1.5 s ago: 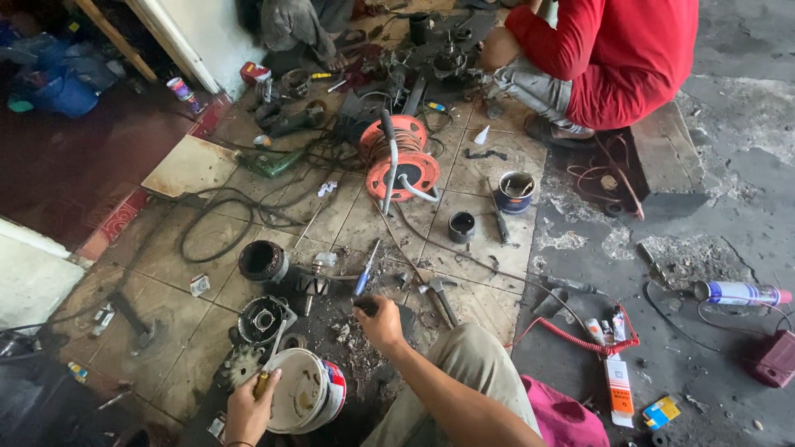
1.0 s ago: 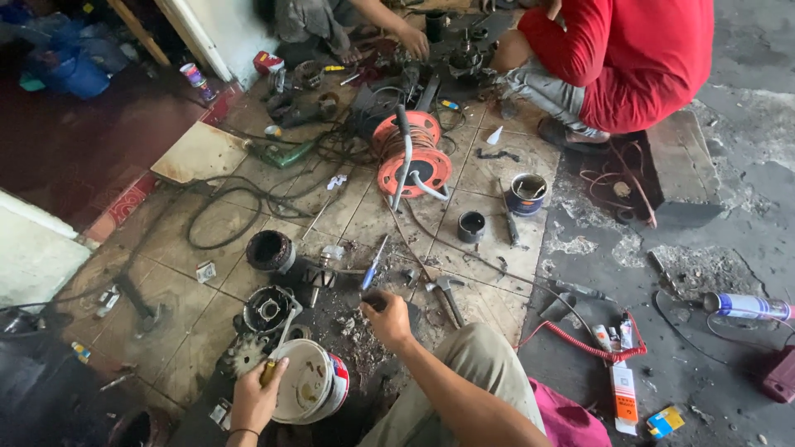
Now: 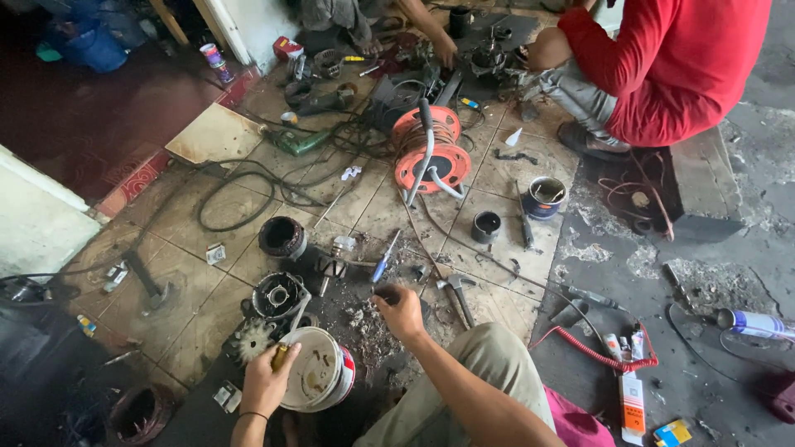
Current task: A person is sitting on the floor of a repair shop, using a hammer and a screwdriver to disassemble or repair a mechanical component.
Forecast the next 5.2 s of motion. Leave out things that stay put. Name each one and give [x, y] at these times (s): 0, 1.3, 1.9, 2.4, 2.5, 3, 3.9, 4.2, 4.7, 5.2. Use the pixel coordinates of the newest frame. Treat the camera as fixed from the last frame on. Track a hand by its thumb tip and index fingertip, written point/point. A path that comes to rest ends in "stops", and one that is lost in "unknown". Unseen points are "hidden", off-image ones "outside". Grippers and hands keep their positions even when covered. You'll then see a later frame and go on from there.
yellow-handled screwdriver: [284, 348] [312, 345] [312, 344] [318, 332] [319, 331] [331, 332] [332, 329] [332, 329] [335, 329] [339, 325]
left hand: [298, 349]/[290, 360] [323, 353]/[317, 359] [324, 350]/[317, 357] [329, 340]/[318, 352] [331, 337]/[316, 356] [339, 342]/[324, 359] [336, 339]/[326, 345] stops

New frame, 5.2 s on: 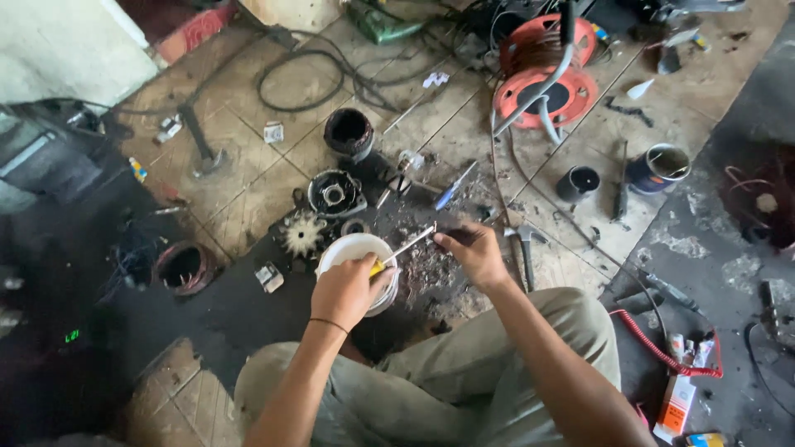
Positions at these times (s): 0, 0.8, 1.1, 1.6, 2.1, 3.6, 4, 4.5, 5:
right hand: [438, 238]/[443, 232] [441, 237]/[442, 242] [440, 237]/[439, 232] [439, 238]/[438, 237] [438, 241]/[437, 234] [446, 226]/[446, 224] [452, 227]/[451, 222] [443, 234]/[439, 230] [441, 238]/[437, 236]

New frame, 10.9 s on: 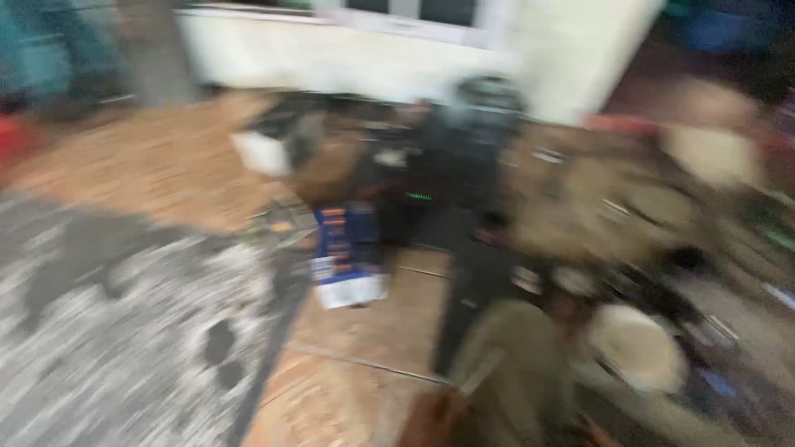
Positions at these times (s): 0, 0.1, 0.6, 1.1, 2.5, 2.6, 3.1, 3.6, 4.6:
yellow-handled screwdriver: [470, 385] [465, 392] [525, 408] [641, 404] [624, 323] [628, 322] [641, 323] [641, 328] [667, 319]
left hand: [461, 400]/[465, 404] [462, 404]/[464, 416] [526, 433]/[533, 434] [643, 438]/[654, 423] [646, 352]/[637, 332] [652, 350]/[644, 332] [660, 350]/[658, 337] [661, 354]/[661, 341] [689, 339]/[688, 328]

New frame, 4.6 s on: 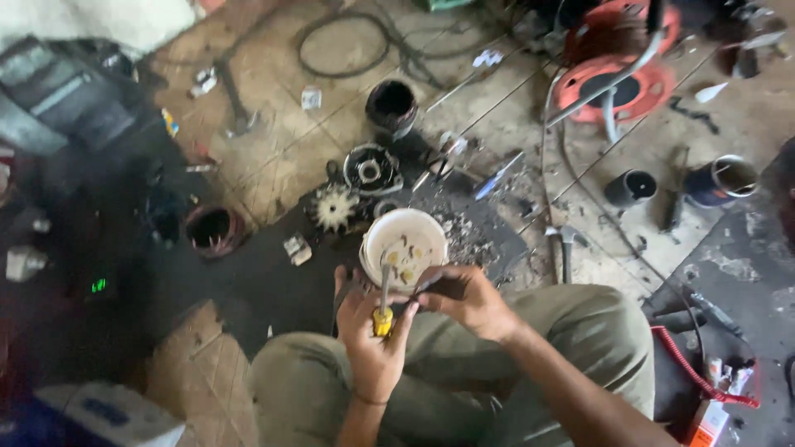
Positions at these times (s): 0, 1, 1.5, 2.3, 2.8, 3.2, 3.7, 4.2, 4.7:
yellow-handled screwdriver: [384, 304] [379, 302] [391, 245] [356, 236] [355, 233] [360, 234] stops
left hand: [413, 308]/[404, 301] [414, 307]/[406, 303] [401, 269]/[388, 265] [361, 258]/[344, 250] [360, 253]/[347, 248] stops
right hand: [422, 305]/[419, 294] [420, 302]/[412, 293] [522, 213]/[520, 215] [431, 217]/[434, 213] [441, 266]/[439, 258] [432, 268]/[429, 259] [455, 263]/[460, 260] [445, 206]/[450, 196] [430, 202]/[429, 195]

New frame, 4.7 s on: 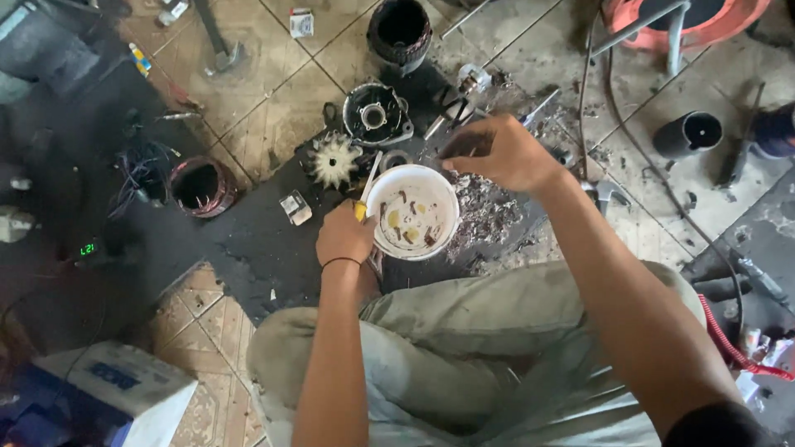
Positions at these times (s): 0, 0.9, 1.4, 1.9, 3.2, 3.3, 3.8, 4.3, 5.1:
yellow-handled screwdriver: [365, 196] [355, 191] [349, 183] [429, 212] [531, 194] [531, 193] [535, 196] [538, 201] [544, 210]
black-handled claw hammer: [604, 197] [604, 197] [604, 197] [604, 197] [603, 228] [603, 226] [602, 226] [630, 198] [590, 201]
left hand: [371, 220]/[353, 207] [363, 214]/[346, 209] [364, 203]/[347, 197] [421, 262]/[422, 201] [541, 204]/[538, 181] [541, 204]/[538, 181] [542, 206]/[541, 183] [541, 217]/[544, 191] [544, 216]/[542, 195]
right hand: [449, 167]/[448, 156] [512, 215]/[517, 195] [519, 201]/[529, 191] [551, 165]/[562, 145] [601, 263]/[614, 258] [602, 263]/[615, 257] [599, 263]/[613, 256] [658, 248]/[663, 219] [655, 226]/[633, 208]

